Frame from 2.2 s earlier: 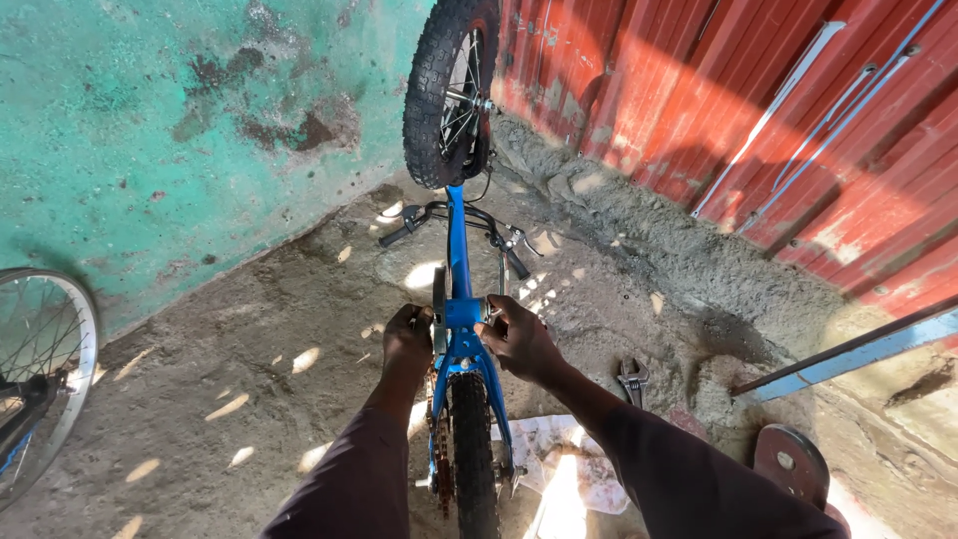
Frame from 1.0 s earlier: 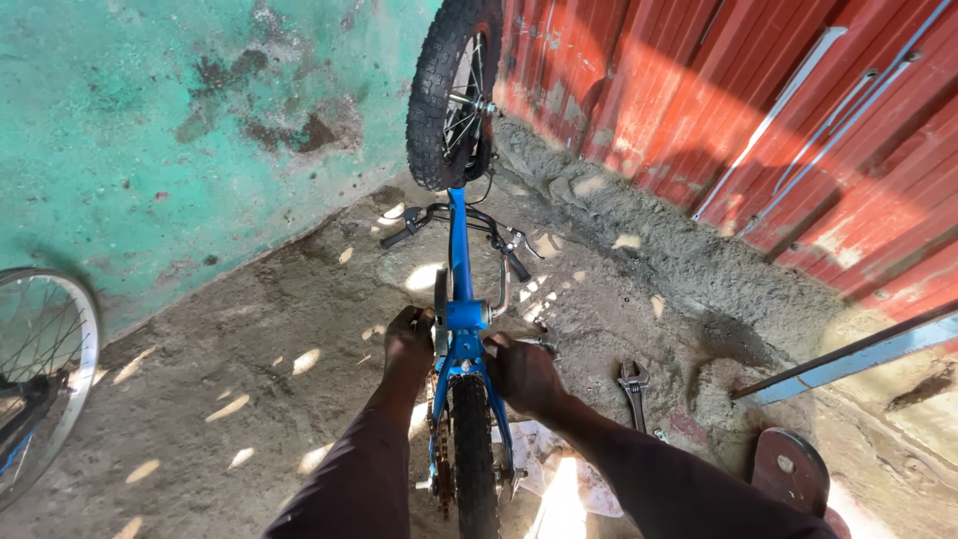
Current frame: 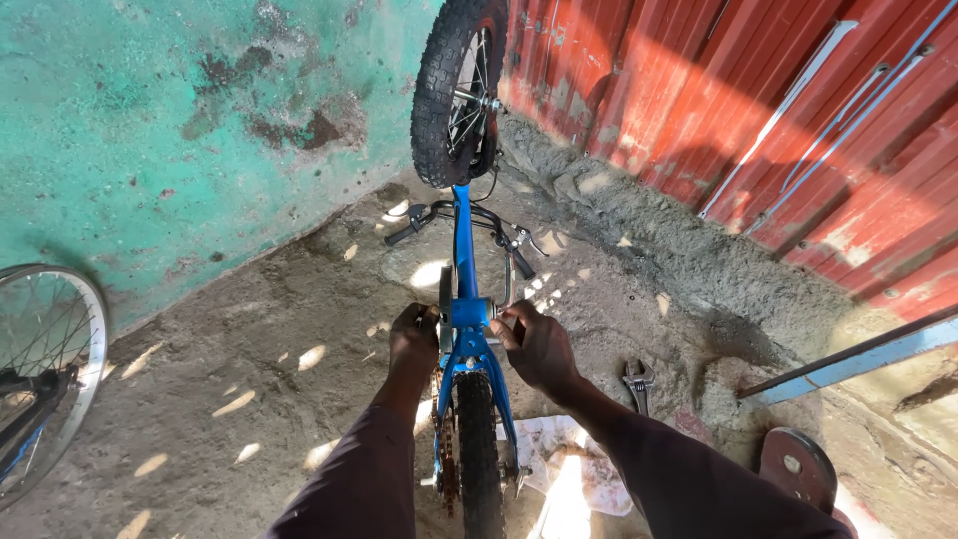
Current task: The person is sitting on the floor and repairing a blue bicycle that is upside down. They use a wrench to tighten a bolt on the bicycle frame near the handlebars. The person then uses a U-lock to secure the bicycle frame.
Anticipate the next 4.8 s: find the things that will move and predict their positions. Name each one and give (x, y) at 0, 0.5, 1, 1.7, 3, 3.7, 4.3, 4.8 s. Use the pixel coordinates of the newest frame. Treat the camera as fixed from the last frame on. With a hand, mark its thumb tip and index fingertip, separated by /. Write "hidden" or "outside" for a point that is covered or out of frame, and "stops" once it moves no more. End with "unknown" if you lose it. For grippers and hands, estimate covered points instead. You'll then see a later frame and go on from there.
right hand: (496, 324)/(506, 321) (493, 322)/(499, 309) (485, 323)/(497, 306) (492, 322)/(505, 309) (479, 346)/(487, 337) (486, 336)/(499, 321) (484, 314)/(494, 305) (485, 325)/(492, 312)

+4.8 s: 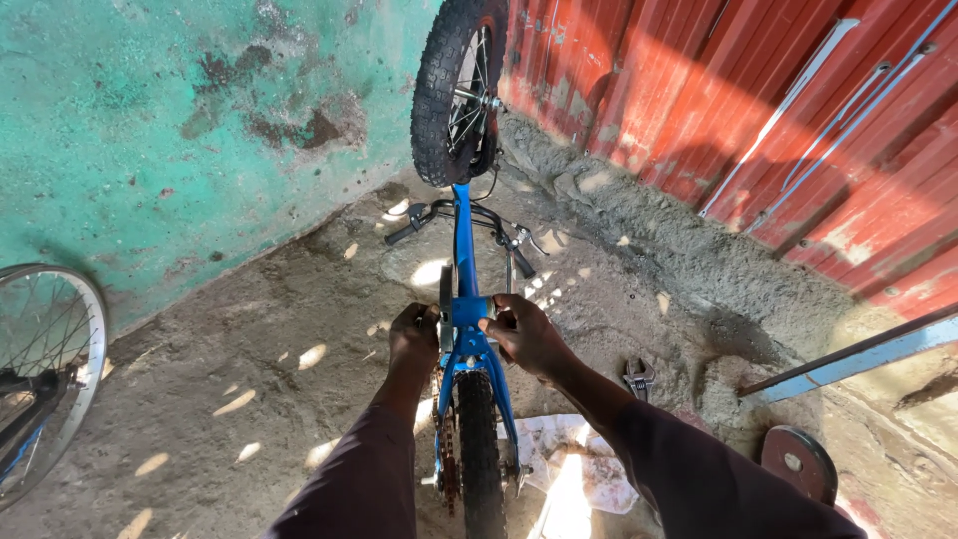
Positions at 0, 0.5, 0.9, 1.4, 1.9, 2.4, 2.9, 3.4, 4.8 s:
left hand: (437, 306)/(440, 315) (435, 303)/(439, 312) (436, 302)/(440, 311) (431, 301)/(430, 315) (437, 303)/(432, 317) (443, 304)/(439, 324) (434, 302)/(442, 319) (431, 302)/(436, 314) (437, 309)/(426, 331)
right hand: (485, 322)/(493, 309) (493, 336)/(500, 318) (488, 344)/(499, 322) (492, 364)/(495, 320) (486, 320)/(493, 302) (482, 328)/(501, 319) (486, 335)/(500, 318) (482, 359)/(496, 323) (525, 340)/(527, 321)

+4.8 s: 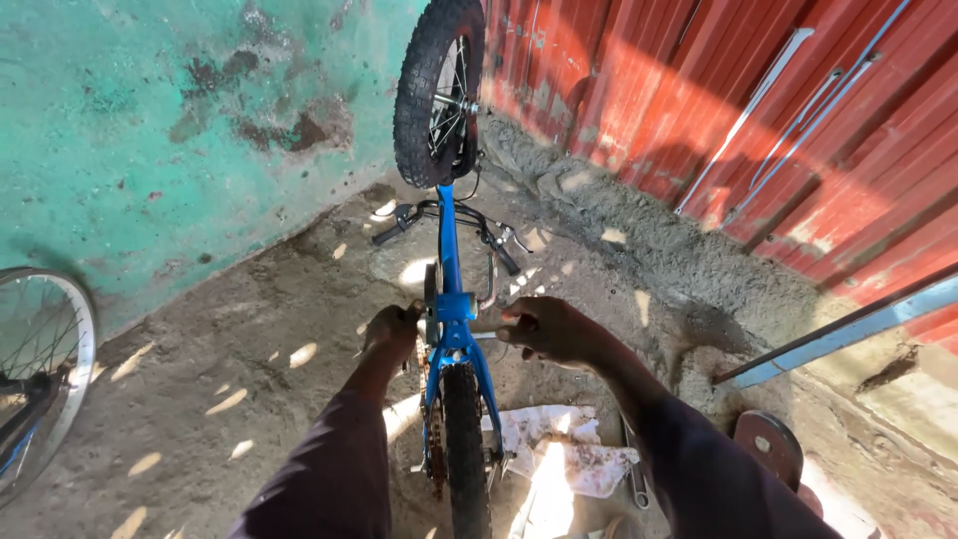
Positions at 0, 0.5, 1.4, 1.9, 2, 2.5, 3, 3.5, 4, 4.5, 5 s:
silver bicycle crank: (493, 284) (497, 316) (491, 282) (499, 298) (497, 297) (491, 310) (497, 326) (506, 337) stops
round metal washer: hidden hidden hidden hidden hidden hidden hidden (433, 268) (484, 282) (485, 281) (487, 274)
left hand: (423, 310)/(412, 331) (382, 261)/(400, 271) (387, 349)/(399, 336) (393, 304)/(397, 301) (399, 302)/(396, 330) (421, 298)/(421, 284) (377, 278)/(391, 302) (346, 233)/(434, 237) (447, 256)/(478, 272) (472, 271)/(479, 281) (454, 257)/(456, 270)
right hand: (505, 335)/(508, 317) (546, 303)/(537, 284) (529, 310)/(525, 297) (532, 313)/(526, 299) (534, 313)/(529, 299) (523, 319)/(525, 303) (523, 320)/(526, 304) (480, 281)/(474, 260) (500, 279)/(494, 273) (490, 282)/(484, 266) (485, 277)/(479, 261)

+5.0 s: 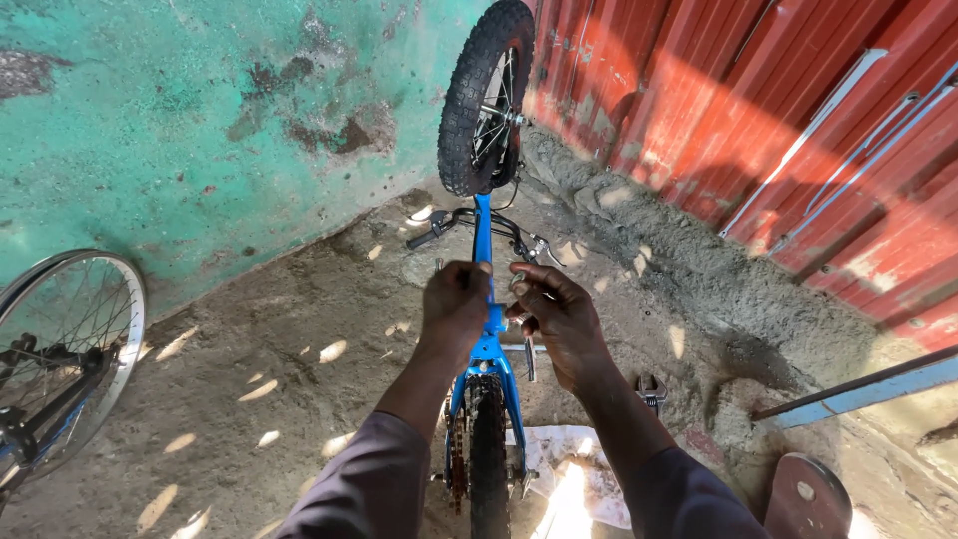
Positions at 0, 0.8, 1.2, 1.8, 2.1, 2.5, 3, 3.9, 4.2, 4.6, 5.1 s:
silver bicycle crank: (530, 356) (524, 333) (533, 320) (523, 307) (529, 337) (529, 339) (531, 336) (532, 335) (530, 336) stops
round metal washer: (519, 283) (533, 311) (575, 299) (563, 304) (556, 311) (559, 294) (540, 371) (527, 371) (532, 356) (527, 320) (513, 314)
left hand: (486, 263)/(488, 277) (445, 320)/(444, 298) (448, 332)/(445, 305) (440, 312)/(441, 344) (436, 296)/(436, 292) (441, 293)/(438, 296) (448, 295)/(441, 298) stops
right hand: (517, 286)/(511, 269) (536, 310)/(537, 296) (580, 289)/(582, 277) (567, 297)/(569, 281) (560, 316)/(560, 293) (561, 304)/(556, 278) (549, 375)/(542, 359) (524, 384)/(524, 367) (523, 368)/(531, 342) (529, 343)/(536, 307) (520, 323)/(531, 289)

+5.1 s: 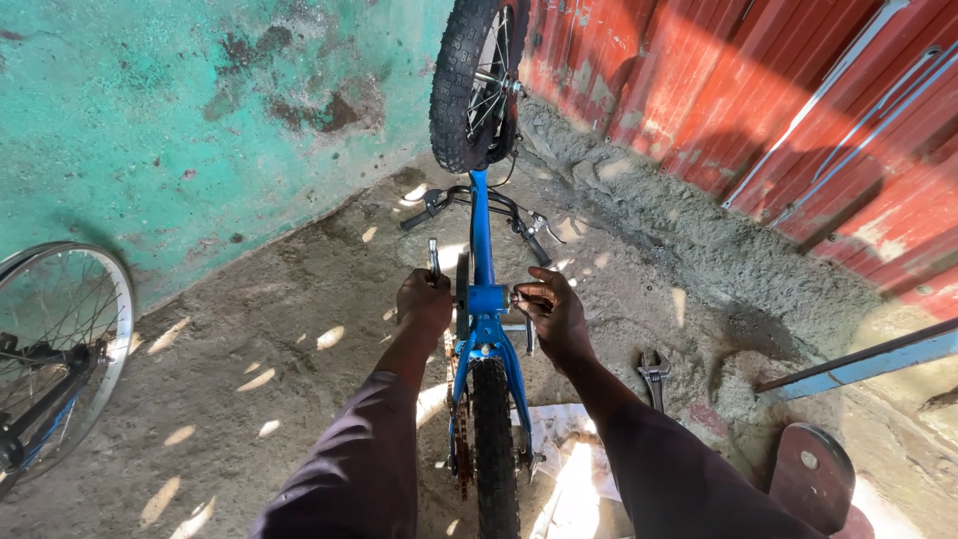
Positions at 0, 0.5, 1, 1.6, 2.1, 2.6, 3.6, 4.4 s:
metal lock nut: hidden hidden hidden (486, 250) (505, 235) (499, 230) (489, 245) (491, 248)
left hand: (445, 278)/(437, 281) (445, 278)/(437, 281) (394, 236)/(426, 243) (401, 203)/(492, 191) (502, 230)/(509, 215) (491, 225)/(500, 212) (481, 238)/(485, 232) (486, 242)/(489, 234)
right hand: (520, 307)/(530, 271) (513, 297)/(518, 276) (539, 275)/(538, 263) (488, 257)/(487, 248) (512, 243)/(513, 232) (517, 240)/(528, 208) (541, 296)/(534, 265) (528, 326)/(541, 304)

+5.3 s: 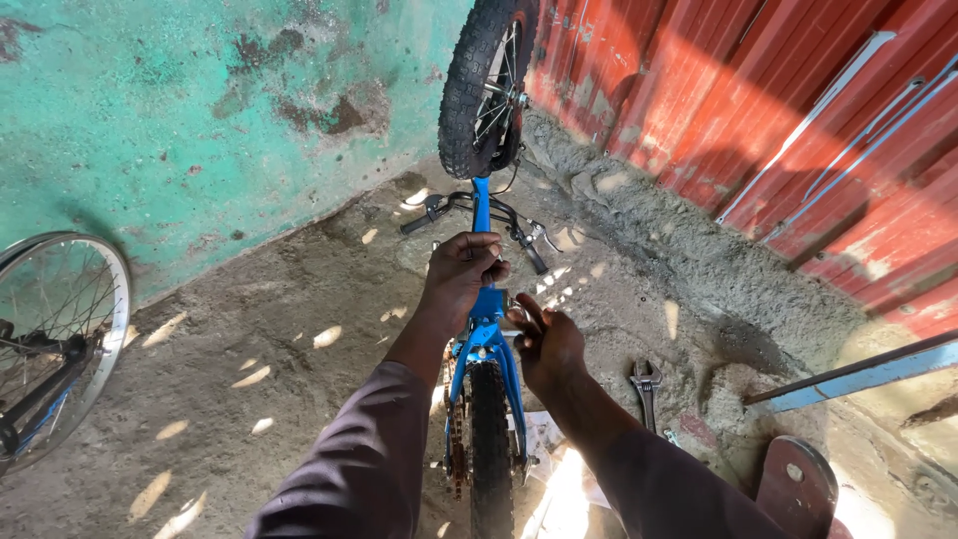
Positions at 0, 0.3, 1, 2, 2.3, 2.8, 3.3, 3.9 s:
metal lock nut: (497, 253) (504, 250) (509, 250) (523, 271) (513, 262) (508, 251) (505, 252) (517, 248)
left hand: (494, 248)/(497, 240) (498, 249)/(504, 235) (503, 246)/(509, 232) (518, 263)/(524, 258) (511, 259)/(519, 247) (499, 245)/(508, 235) (495, 239)/(498, 231) (513, 250)/(517, 228)
right hand: (549, 316)/(548, 310) (554, 280)/(560, 256) (532, 282)/(541, 243) (551, 262)/(552, 235) (561, 257)/(558, 234) (543, 259)/(545, 227) (531, 266)/(532, 224) (539, 264)/(536, 225)

